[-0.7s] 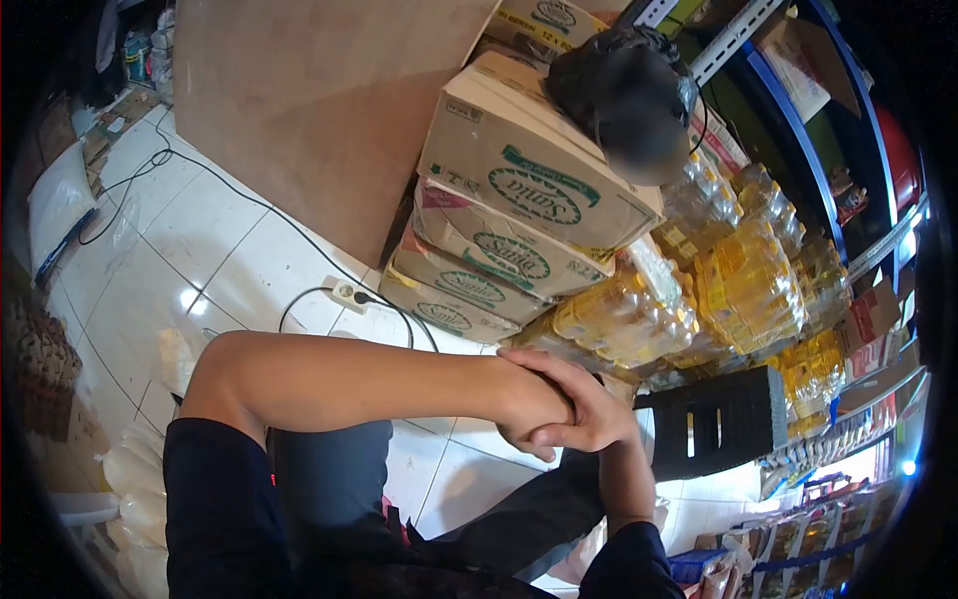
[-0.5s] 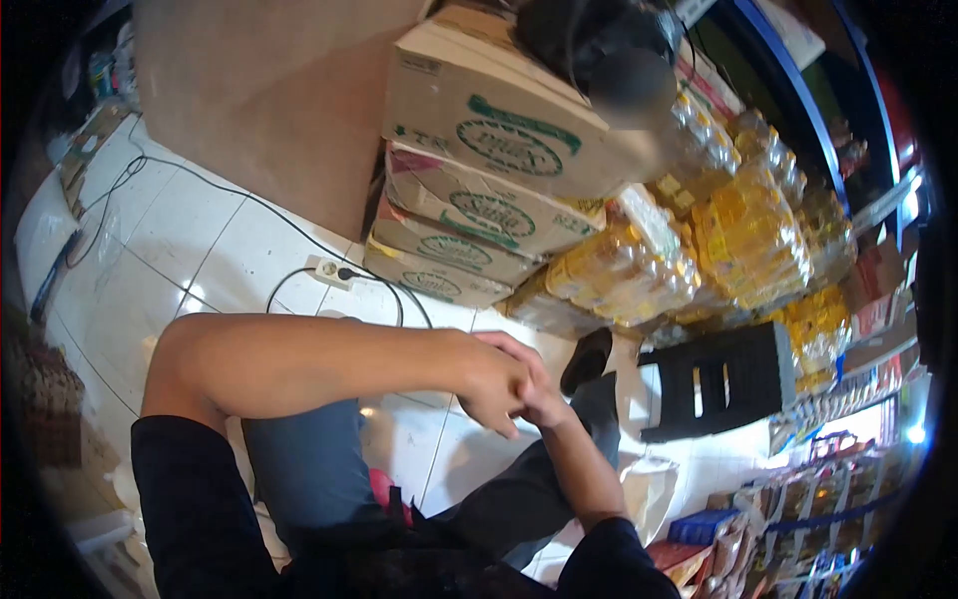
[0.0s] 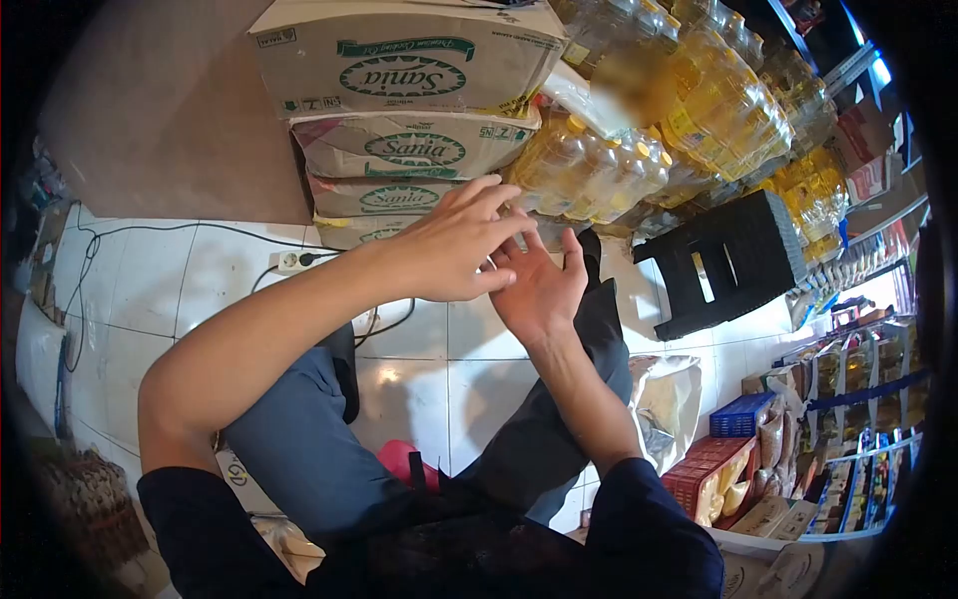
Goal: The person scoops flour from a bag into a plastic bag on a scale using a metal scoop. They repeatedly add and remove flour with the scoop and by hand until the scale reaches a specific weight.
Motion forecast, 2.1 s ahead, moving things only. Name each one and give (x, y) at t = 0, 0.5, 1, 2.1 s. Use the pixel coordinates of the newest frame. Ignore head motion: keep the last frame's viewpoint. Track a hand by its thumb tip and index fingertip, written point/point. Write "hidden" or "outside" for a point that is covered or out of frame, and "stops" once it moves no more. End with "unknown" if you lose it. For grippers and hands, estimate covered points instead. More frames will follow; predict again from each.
left hand: (505, 279)/(529, 228) (489, 356)/(528, 278) (506, 354)/(510, 311) (86, 428)/(55, 416)
right hand: (572, 227)/(514, 208) (578, 240)/(478, 220) (580, 255)/(462, 241) (553, 243)/(516, 228)

